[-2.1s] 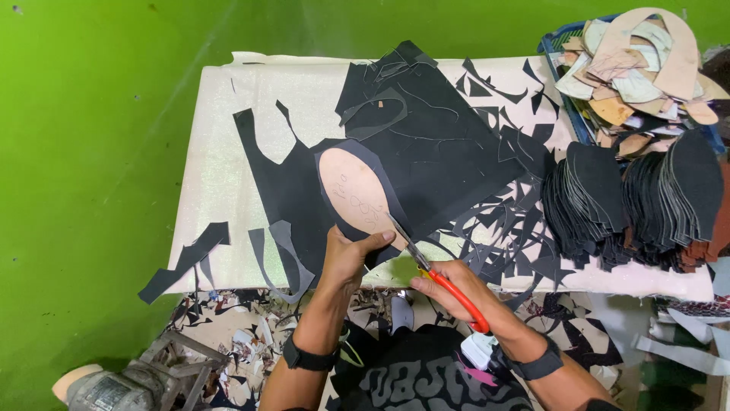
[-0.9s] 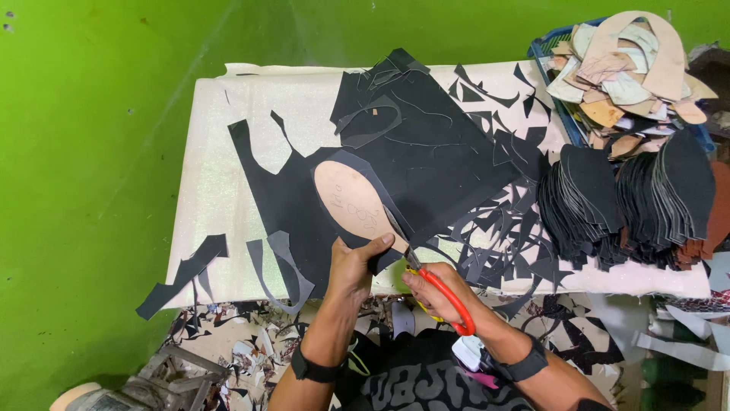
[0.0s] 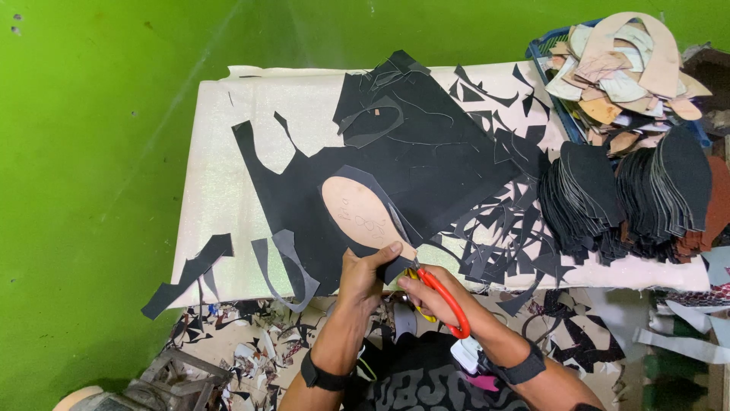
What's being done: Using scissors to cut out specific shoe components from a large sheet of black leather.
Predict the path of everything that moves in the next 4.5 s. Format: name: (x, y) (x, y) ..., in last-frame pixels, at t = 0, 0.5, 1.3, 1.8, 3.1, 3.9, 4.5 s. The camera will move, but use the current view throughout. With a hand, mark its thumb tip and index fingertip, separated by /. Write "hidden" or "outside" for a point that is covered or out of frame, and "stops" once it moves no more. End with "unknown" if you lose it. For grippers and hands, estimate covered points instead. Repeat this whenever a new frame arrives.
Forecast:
scissors with red and yellow handles: (420, 274) (415, 275) (423, 278) (423, 278) (445, 223) (456, 218) (456, 218)
tan pattern template with black leather piece: (360, 216) (357, 217) (367, 222) (369, 227) (342, 220) (373, 210) (390, 207)
left hand: (397, 246)/(391, 232) (393, 248)/(387, 234) (402, 256)/(399, 249) (402, 261)/(403, 255) (375, 250)/(368, 234) (405, 244)/(396, 228) (396, 225)/(393, 212)
right hand: (402, 279)/(414, 296) (401, 272)/(419, 296) (406, 268)/(412, 297) (404, 269)/(412, 293) (437, 230)/(460, 227) (428, 236)/(423, 222) (413, 233)/(428, 237)

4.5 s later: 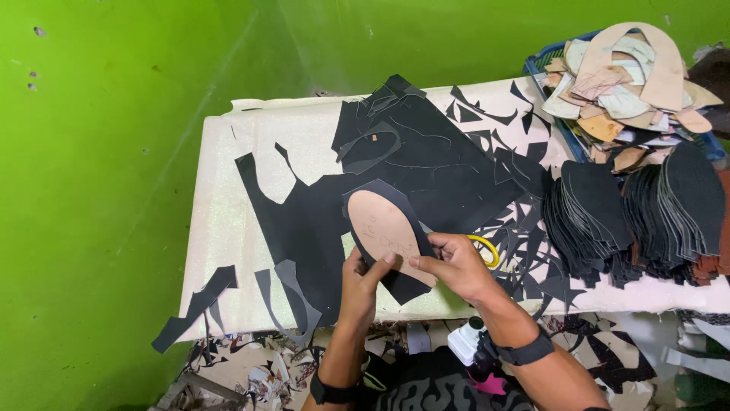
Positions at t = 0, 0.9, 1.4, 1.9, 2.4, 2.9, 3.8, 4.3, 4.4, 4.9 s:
scissors with red and yellow handles: (460, 244) (460, 244) (460, 244) (460, 244) (440, 243) (477, 242) (433, 301) (430, 301) (424, 297) (413, 284)
tan pattern template with black leather piece: (386, 235) (371, 244) (366, 244) (336, 236) (328, 238) (331, 238) (333, 245) (341, 251) (347, 253) (358, 258)
left hand: (391, 256)/(389, 241) (372, 245)/(363, 233) (365, 244)/(359, 234) (335, 233)/(327, 224) (324, 233)/(318, 225) (327, 233)/(321, 222) (331, 242)/(324, 231) (337, 249)/(331, 238) (343, 249)/(337, 238) (354, 254)/(350, 245)
right hand: (411, 260)/(428, 264) (406, 270)/(406, 248) (404, 274)/(404, 251) (441, 259)/(438, 248) (450, 269)/(460, 244) (479, 283)/(467, 263) (462, 314)/(426, 317) (452, 313)/(426, 325) (443, 311)/(421, 321) (432, 290)/(411, 312)

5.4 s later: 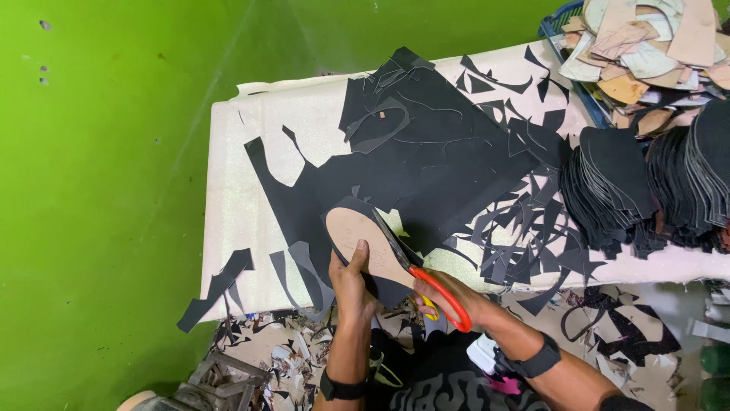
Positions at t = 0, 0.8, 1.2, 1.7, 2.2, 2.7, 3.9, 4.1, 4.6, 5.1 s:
tan pattern template with black leather piece: (365, 245) (366, 252) (361, 254) (370, 255) (370, 256) (376, 257) (379, 261) (384, 265) (382, 271) (383, 274)
left hand: (361, 242)/(356, 233) (361, 248)/(356, 237) (357, 249)/(351, 240) (369, 253)/(365, 241) (369, 252)/(365, 239) (375, 252)/(372, 241) (379, 255)/(378, 240) (382, 260)/(383, 242) (381, 266)/(381, 247) (382, 271)/(382, 251)
right hand: (415, 281)/(418, 298) (411, 286)/(423, 309) (412, 287)/(424, 307) (418, 280)/(424, 300) (422, 285)/(429, 302) (420, 281)/(431, 299) (425, 269)/(433, 287) (426, 271)/(426, 284) (426, 274)/(431, 288) (421, 274)/(430, 290)

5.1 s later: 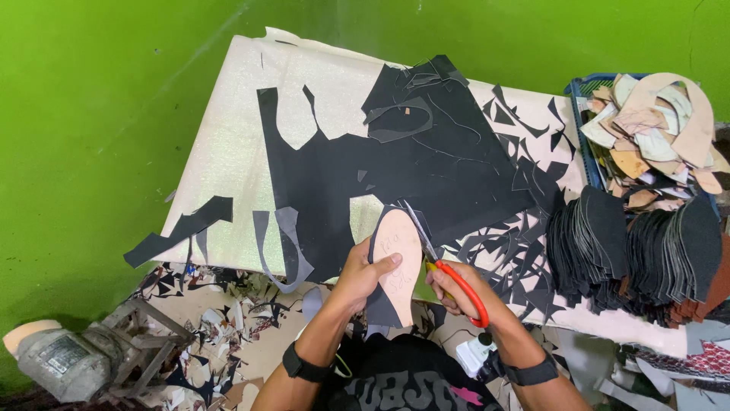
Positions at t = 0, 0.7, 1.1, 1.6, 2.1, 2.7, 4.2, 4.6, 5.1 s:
scissors with red and yellow handles: (439, 265) (428, 257) (412, 246) (396, 244) (393, 243) (401, 247) (413, 254) (404, 219) (394, 223)
tan pattern template with black leather piece: (397, 261) (382, 259) (361, 248) (340, 240) (329, 239) (323, 247) (308, 231) (328, 233) (334, 245)
left hand: (399, 257)/(400, 240) (386, 253)/(390, 236) (365, 244)/(374, 226) (343, 236)/(356, 223) (331, 236)/(346, 222) (327, 243)/(344, 234) (310, 228)/(328, 216) (331, 232)/(349, 218) (331, 249)/(353, 238)
right hand: (433, 271)/(435, 289) (420, 262)/(423, 281) (404, 256)/(404, 265) (386, 250)/(390, 264) (380, 251)/(394, 270) (387, 259)/(401, 268) (409, 279)/(404, 278) (378, 224)/(390, 227) (369, 241)/(386, 234)

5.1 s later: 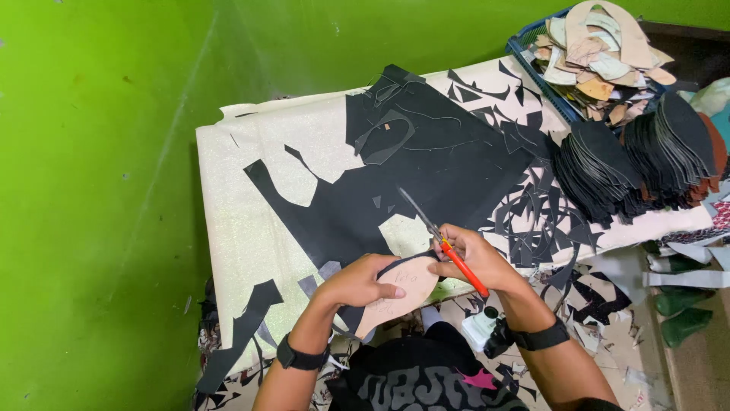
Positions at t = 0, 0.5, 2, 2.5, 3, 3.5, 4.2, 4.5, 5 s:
scissors with red and yellow handles: (443, 243) (482, 226) (556, 241) (532, 264) (529, 249) (525, 246) (536, 251) stops
tan pattern template with black leather piece: (399, 289) (432, 266) (435, 216) (433, 220) (445, 223) (456, 218) (455, 223) (450, 223) (456, 226)
left hand: (401, 295)/(411, 274) (433, 256)/(420, 235) (465, 213)/(450, 208) (462, 212)/(446, 206) (473, 220)/(458, 213) (487, 222)/(472, 213) (489, 227)/(472, 217) (485, 228)/(470, 218) (495, 233)/(479, 223)
right hand: (429, 270)/(440, 256) (465, 252)/(472, 239) (553, 266)/(542, 267) (547, 280)/(517, 284) (546, 253)/(506, 266) (534, 258)/(507, 260) (531, 262)/(545, 272) (523, 265)/(544, 276) (533, 263)/(544, 277)

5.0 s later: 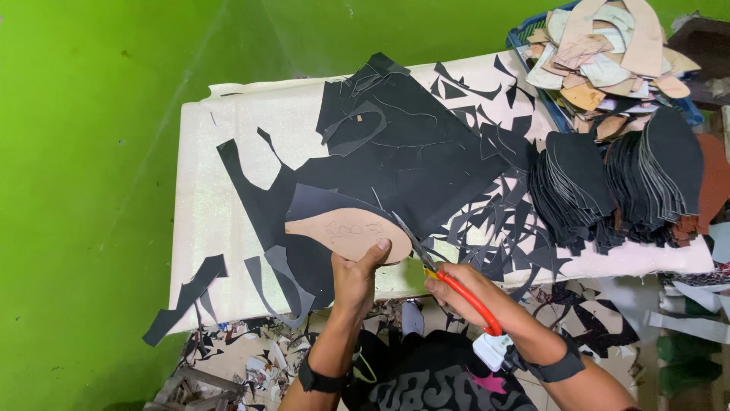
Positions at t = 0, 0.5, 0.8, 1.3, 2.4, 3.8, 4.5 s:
scissors with red and yellow handles: (436, 272) (435, 276) (435, 272) (435, 274) (435, 277) (440, 289) (451, 251)
tan pattern template with black leather piece: (348, 228) (349, 230) (350, 231) (352, 234) (359, 240) (354, 238) (367, 234)
left hand: (384, 243)/(378, 230) (383, 246)/(380, 234) (384, 248)/(379, 235) (383, 254)/(381, 238) (386, 266)/(386, 247) (380, 264)/(381, 245) (402, 258)/(401, 249)
right hand: (426, 281)/(441, 298) (426, 285)/(443, 302) (424, 281)/(446, 300) (423, 282)/(445, 299) (422, 285)/(446, 303) (434, 301)/(444, 316) (422, 262)/(425, 255)

